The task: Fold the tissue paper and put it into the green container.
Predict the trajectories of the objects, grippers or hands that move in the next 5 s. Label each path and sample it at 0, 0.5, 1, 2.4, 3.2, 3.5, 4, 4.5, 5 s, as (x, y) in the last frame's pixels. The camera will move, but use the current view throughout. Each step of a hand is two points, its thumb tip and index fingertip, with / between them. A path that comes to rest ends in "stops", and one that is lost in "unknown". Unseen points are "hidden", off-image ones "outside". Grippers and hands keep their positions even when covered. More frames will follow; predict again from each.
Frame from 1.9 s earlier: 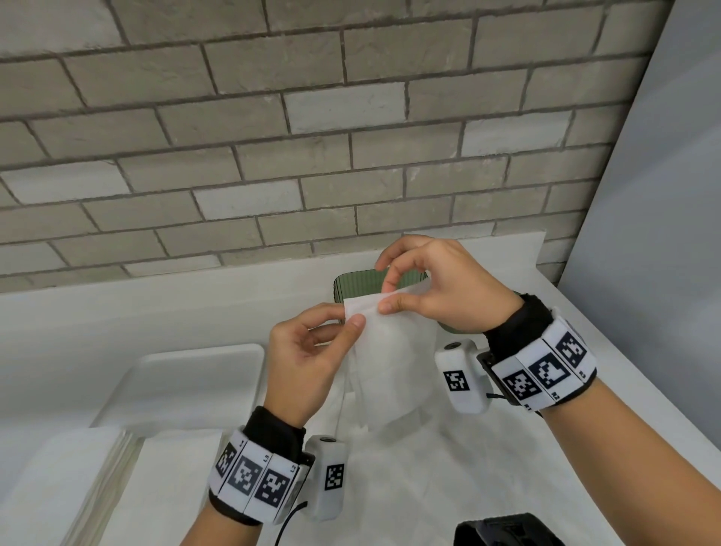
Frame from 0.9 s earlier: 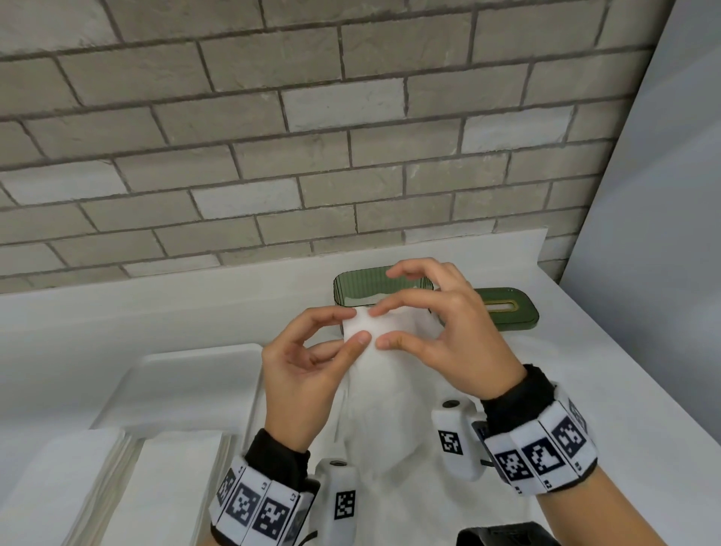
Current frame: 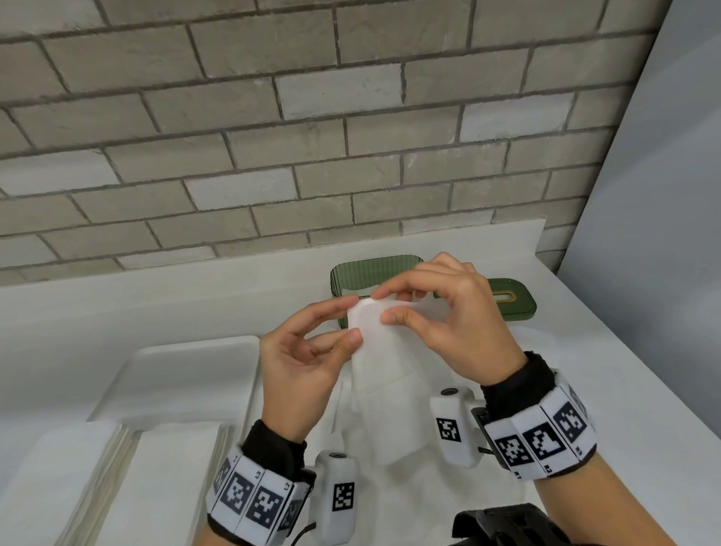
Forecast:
white tissue paper: (392, 381) (398, 381) (392, 380) (388, 378) (383, 365) (386, 369) (388, 367) (404, 358) (404, 355)
left hand: (359, 334)/(351, 305) (371, 340)/(358, 326) (371, 334)/(368, 324) (371, 323)/(365, 317) (358, 320)/(353, 304) (370, 328)/(361, 312) (373, 324)/(360, 303) (388, 352)/(377, 336) (403, 359)/(393, 344)
right hand: (379, 311)/(376, 295) (380, 314)/(383, 302) (373, 327)/(375, 317) (371, 307)/(379, 306) (380, 312)/(383, 306) (371, 306)/(375, 298) (372, 303)/(379, 292) (394, 304)/(399, 299) (408, 298)/(412, 295)

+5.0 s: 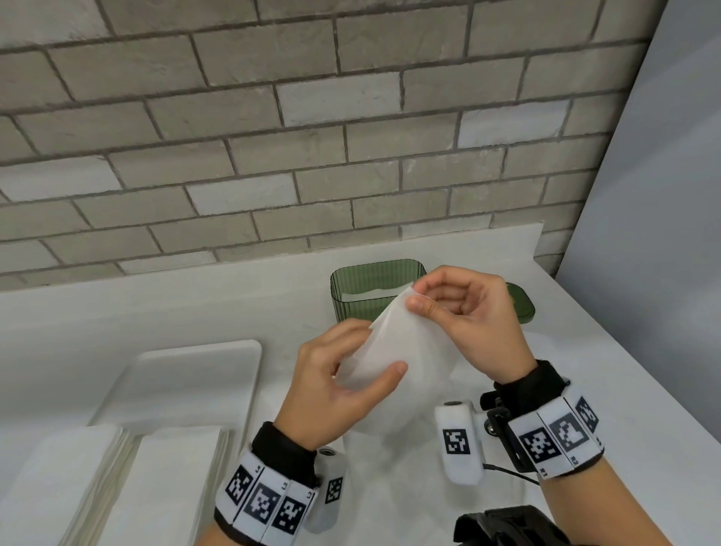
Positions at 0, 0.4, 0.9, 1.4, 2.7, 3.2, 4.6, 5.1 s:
white tissue paper: (403, 358) (391, 362) (405, 398) (414, 391) (399, 435) (392, 412) (428, 414) (424, 402)
left hand: (402, 362)/(393, 347) (363, 343)/(372, 360) (397, 360)/(357, 293) (385, 353)/(367, 373) (365, 393)/(370, 384) (342, 388)/(351, 370) (409, 385)/(400, 394) (388, 382)/(380, 390)
right hand: (408, 302)/(412, 298) (432, 321)/(436, 314) (432, 330)/(436, 330) (429, 334)/(436, 331) (409, 385)/(410, 361) (431, 428)/(416, 367) (405, 397)/(402, 377) (417, 369)/(426, 377)

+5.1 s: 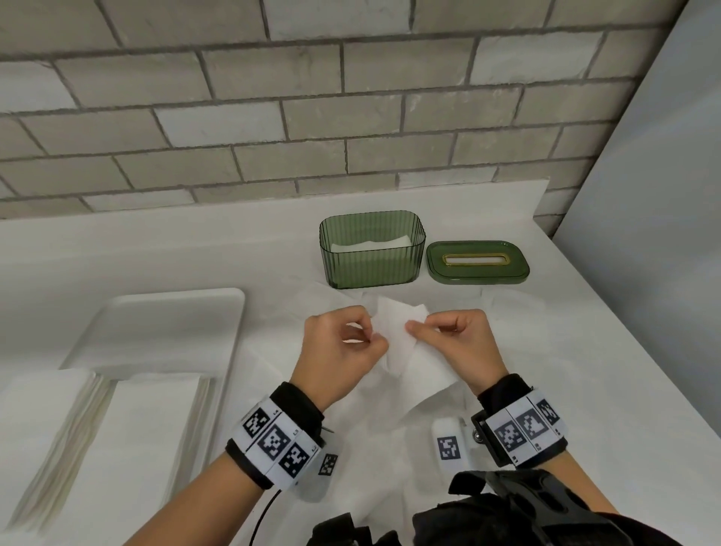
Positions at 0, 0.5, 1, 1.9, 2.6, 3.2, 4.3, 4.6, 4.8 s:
white tissue paper: (412, 358) (409, 359) (416, 363) (416, 355) (416, 332) (386, 374) (384, 384) (388, 389) (392, 384)
white tissue paper: hidden hidden hidden hidden hidden (488, 368) (392, 362) (389, 386) (393, 384)
left hand: (376, 337)/(368, 344) (397, 335)/(391, 318) (399, 322)/(390, 339) (397, 375)/(385, 351) (405, 343)/(394, 347) (384, 353)/(385, 309) (325, 323)/(382, 326) (391, 383)/(377, 339) (391, 375)/(343, 297)
right hand: (408, 325)/(416, 333) (426, 340)/(430, 337) (459, 291)/(429, 338) (450, 378)/(449, 344) (441, 342)/(435, 320) (508, 395)/(496, 340) (400, 392)/(388, 312) (405, 397)/(407, 323) (495, 358)/(503, 324)

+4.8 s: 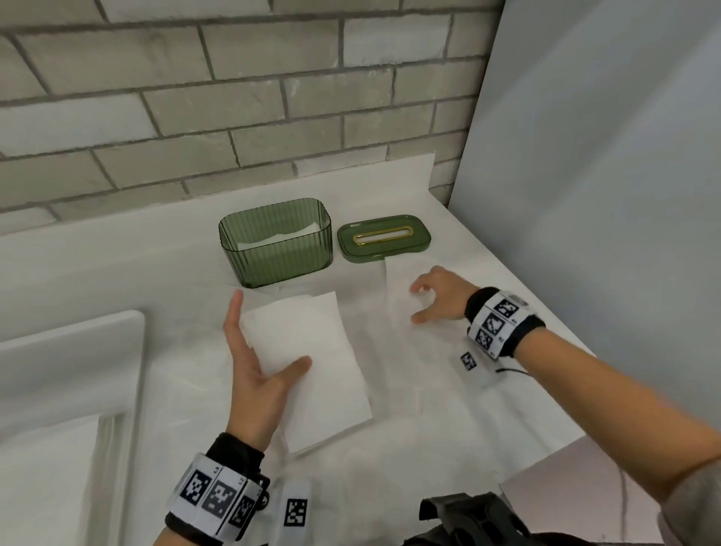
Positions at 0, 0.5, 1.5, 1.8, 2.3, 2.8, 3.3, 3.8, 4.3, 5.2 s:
white tissue paper: (313, 367) (315, 370) (315, 354) (304, 355) (294, 362) (289, 355) (285, 309) (307, 336) (309, 335) (305, 319)
white tissue paper: (415, 295) (412, 310) (299, 354) (288, 360) (335, 256) (274, 355) (268, 310) hidden hidden hidden
left hand: (311, 358)/(247, 292) (310, 359)/(293, 306) (321, 310)/(320, 312) (317, 317)/(312, 315) (292, 309)/(297, 323) (271, 288)/(295, 297) (284, 301)/(219, 263) (284, 352)/(274, 325) (288, 329)/(274, 311) (285, 336)/(281, 329)
right hand: (409, 321)/(412, 289) (414, 301)/(427, 291) (326, 327)/(333, 306) (318, 333)/(323, 311) (377, 199)/(387, 199) (296, 369)/(293, 361) (325, 354)/(317, 295) (343, 339)/(340, 313) (332, 317)/(335, 294) (339, 330)/(330, 300)

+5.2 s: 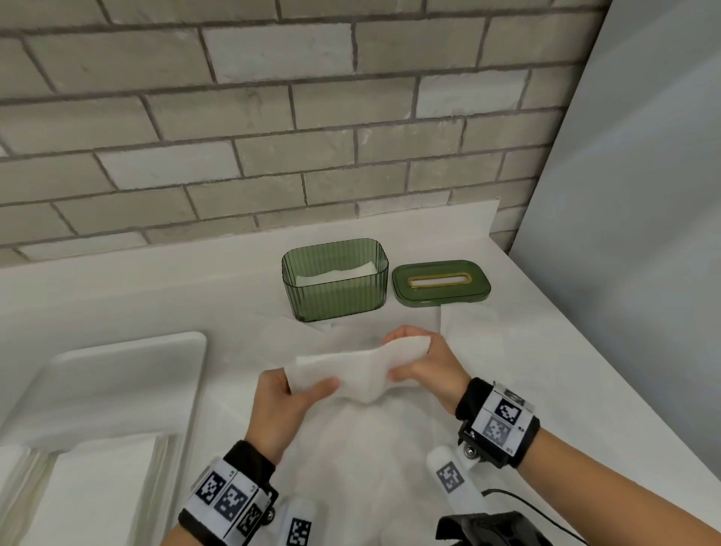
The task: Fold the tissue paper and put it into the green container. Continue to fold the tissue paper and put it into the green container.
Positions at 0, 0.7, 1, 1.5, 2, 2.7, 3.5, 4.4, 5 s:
white tissue paper: (358, 369) (365, 377) (364, 379) (362, 365) (326, 238) (338, 276) stops
white tissue paper: hidden hidden hidden hidden hidden hidden (460, 348) (487, 385) (432, 398)
left hand: (335, 383)/(332, 374) (342, 398)/(336, 381) (349, 405)/(344, 383) (346, 396)/(340, 377) (303, 253)/(275, 217) (328, 264)/(315, 281) (416, 321)/(411, 330) (453, 359)/(417, 327) (421, 399)/(425, 349)
right hand: (391, 383)/(384, 350) (405, 389)/(392, 367) (399, 393)/(389, 368) (404, 376)/(395, 361) (361, 246)/(368, 230) (341, 263)/(358, 271) (448, 351)/(445, 336) (486, 347)/(484, 336) (512, 373)/(515, 325)

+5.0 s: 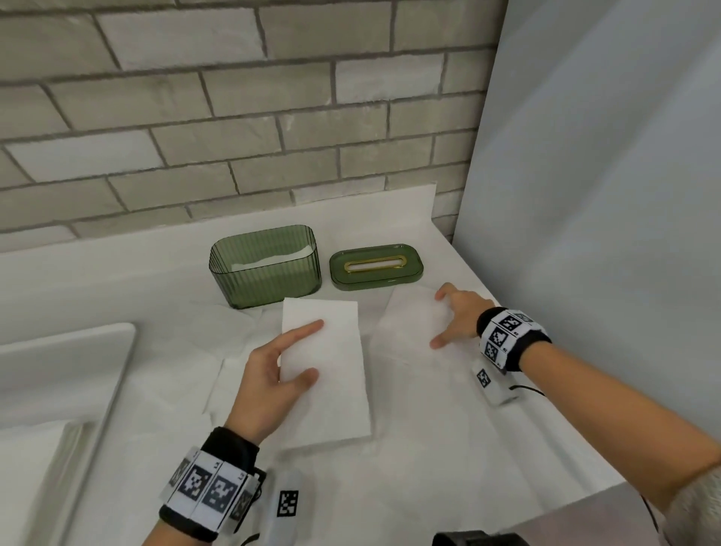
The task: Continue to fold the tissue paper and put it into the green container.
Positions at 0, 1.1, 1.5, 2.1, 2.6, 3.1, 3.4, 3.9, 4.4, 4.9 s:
white tissue paper: (324, 369) (289, 355) (277, 351) (257, 349) (237, 329) (204, 353) (208, 378) (253, 389) (242, 295) (261, 253)
white tissue paper: (415, 324) (307, 345) (296, 346) (275, 352) (255, 330) hidden hidden hidden hidden hidden
white tissue paper: hidden (401, 314) (401, 314) (409, 322) (300, 310) (177, 356) (179, 385) hidden hidden hidden
left hand: (319, 372)/(322, 324) (242, 322)/(281, 313) (272, 338)/(263, 302) (246, 343)/(258, 324) (237, 335)/(236, 300) (183, 342)/(199, 321) (212, 375)/(166, 297) (234, 406)/(234, 380) (208, 315)/(208, 295) (237, 262)/(232, 258)
right hand: (430, 348)/(438, 302) (296, 373)/(284, 310) (273, 364)/(269, 302) (409, 322)/(438, 287) (326, 320)/(315, 275) (222, 329)/(227, 269) (221, 370)/(228, 336) (285, 403)/(291, 376) (276, 302)/(279, 272) (294, 248)/(290, 252)

